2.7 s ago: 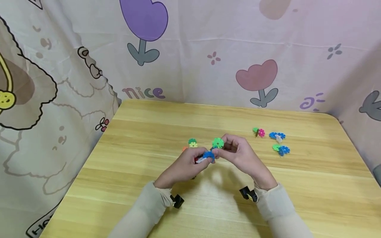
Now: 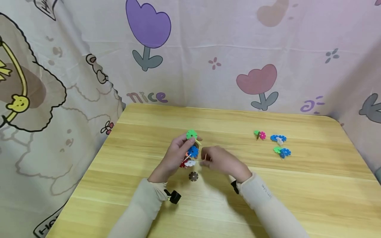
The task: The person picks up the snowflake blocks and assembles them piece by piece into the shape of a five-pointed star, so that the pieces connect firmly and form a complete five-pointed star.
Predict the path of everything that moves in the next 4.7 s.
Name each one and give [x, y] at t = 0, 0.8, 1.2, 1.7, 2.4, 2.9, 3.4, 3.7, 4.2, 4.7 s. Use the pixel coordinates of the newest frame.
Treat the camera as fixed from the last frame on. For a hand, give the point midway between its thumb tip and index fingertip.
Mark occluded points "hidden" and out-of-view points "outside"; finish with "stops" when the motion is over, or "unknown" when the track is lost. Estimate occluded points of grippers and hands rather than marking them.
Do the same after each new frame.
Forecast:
multicolored snowflake block assembly: [193, 152] [192, 153] [194, 154] [197, 152] [199, 154] [202, 154] [205, 154] [206, 154] [205, 155] [207, 160]
brown snowflake block: [193, 177] [194, 175] [202, 163] [212, 143] [209, 144] [212, 143] [213, 142] [212, 143] [213, 143] [210, 146]
left hand: [194, 140] [192, 140] [196, 143] [198, 140] [200, 140] [202, 141] [202, 142] [203, 143] [205, 143] [204, 149]
right hand: [197, 165] [190, 180] [199, 166] [208, 147] stops

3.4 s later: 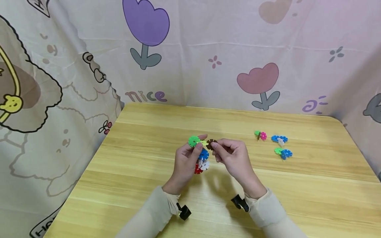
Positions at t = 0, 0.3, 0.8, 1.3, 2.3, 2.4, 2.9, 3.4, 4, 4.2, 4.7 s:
multicolored snowflake block assembly: [204, 155] [204, 156] [204, 157] [206, 162] [206, 164] [206, 163] [202, 162] [202, 161] [207, 164] stops
brown snowflake block: [211, 144] [211, 145] [211, 145] [209, 148] [207, 149] [207, 149] [203, 148] [203, 148] [208, 151] stops
green and blue snowflake cluster: [283, 153] [283, 153] [283, 153] [283, 153] [283, 153] [283, 153] [283, 153] [283, 153] [283, 153] [283, 153] [269, 146]
left hand: [201, 144] [202, 144] [204, 145] [203, 151] [206, 153] [206, 153] [201, 149] stops
right hand: [208, 148] [207, 149] [210, 148] [207, 149] [205, 149] [205, 149] [206, 149] [286, 132] [288, 151] [287, 152] [271, 147]

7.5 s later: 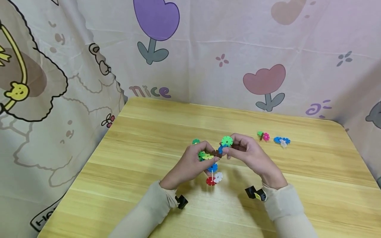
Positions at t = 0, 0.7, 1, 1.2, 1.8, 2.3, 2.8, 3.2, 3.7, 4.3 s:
multicolored snowflake block assembly: [212, 167] [212, 168] [213, 168] [213, 168] [215, 168] [213, 161] [213, 156] [209, 157] [202, 154] [195, 149]
brown snowflake block: [217, 154] [216, 154] [216, 152] [216, 153] [218, 157] [214, 150] [210, 147] [204, 150] [195, 148] [187, 143]
green and blue snowflake cluster: [225, 144] [224, 144] [224, 143] [224, 144] [223, 144] [217, 138] [207, 133] [199, 136] [192, 134] [182, 129]
left hand: [215, 160] [214, 160] [214, 159] [214, 160] [215, 158] [211, 150] [205, 143] [201, 136] [194, 133] [184, 128]
right hand: [221, 151] [219, 152] [218, 144] [218, 143] [219, 141] [221, 149] [216, 157] [210, 156] [216, 149] [198, 148]

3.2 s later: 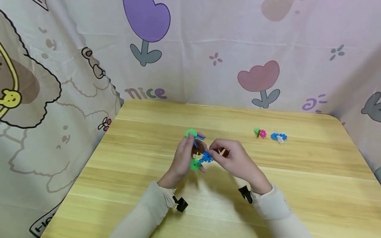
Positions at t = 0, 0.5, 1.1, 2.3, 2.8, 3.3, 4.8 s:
multicolored snowflake block assembly: [205, 156] [197, 154] [190, 149] [198, 155] [202, 156] [204, 158] [209, 155]
brown snowflake block: [199, 149] [191, 148] [182, 143] [192, 147] [197, 149] [202, 151] [207, 151]
green and blue snowflake cluster: [194, 136] [186, 134] [177, 130] [190, 134] [194, 136] [196, 138] [200, 141]
left hand: [196, 135] [188, 133] [178, 129] [191, 134] [195, 136] [199, 138] [204, 142]
right hand: [205, 156] [211, 148] [195, 148] [212, 144] [209, 146] [210, 145] [214, 146]

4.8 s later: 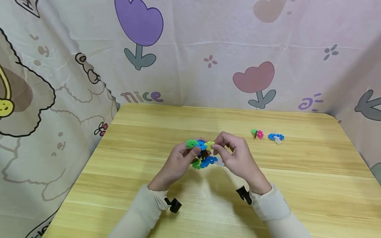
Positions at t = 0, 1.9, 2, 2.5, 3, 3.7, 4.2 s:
multicolored snowflake block assembly: [205, 159] [204, 166] [205, 166] [206, 168] [205, 169] [204, 168] [202, 168]
brown snowflake block: [203, 154] [200, 164] stops
green and blue snowflake cluster: [196, 144] [191, 152] stops
yellow snowflake block: [210, 145] [205, 151] [205, 150] [206, 152] [206, 153] [204, 151] [204, 151]
blue and white snowflake cluster: [276, 138] [276, 138] [276, 138] [278, 136] [241, 131] [211, 142] [213, 145]
left hand: [200, 145] [202, 153] [202, 154] stops

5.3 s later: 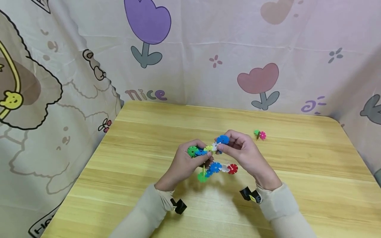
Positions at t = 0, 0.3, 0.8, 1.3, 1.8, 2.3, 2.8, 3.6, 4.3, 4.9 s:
multicolored snowflake block assembly: [209, 165] [211, 163] [208, 152] [209, 158] [203, 155] [203, 156] [197, 152] [189, 152] [197, 156] [200, 155]
brown snowflake block: [206, 165] [207, 162] [205, 152] [205, 162] [199, 159] [198, 160] [192, 156] [184, 156] [193, 160] [196, 158]
green and blue snowflake cluster: [196, 152] [196, 150] [190, 146] [195, 162] [189, 159] [188, 159] [182, 156] [173, 155] [183, 159] [185, 158]
yellow snowflake block: [209, 149] [208, 146] [204, 140] [197, 149] [194, 148] [193, 149] [186, 144] [179, 143] [189, 148] [192, 147]
blue and white snowflake cluster: [221, 143] [220, 139] [210, 129] [199, 137] [193, 134] [192, 134] [184, 129] [178, 128] [188, 133] [190, 132]
dark green snowflake block: hidden hidden hidden hidden hidden hidden [195, 145] [206, 141] [215, 138] [203, 140]
left hand: [207, 155] [207, 152] [198, 140] [204, 145] [196, 138] [194, 138] [187, 131] [181, 131] [192, 135] [193, 134]
right hand: [215, 147] [219, 137] [218, 148] [214, 149] [215, 141] [217, 138] [214, 137] [192, 148] [212, 143] [201, 144]

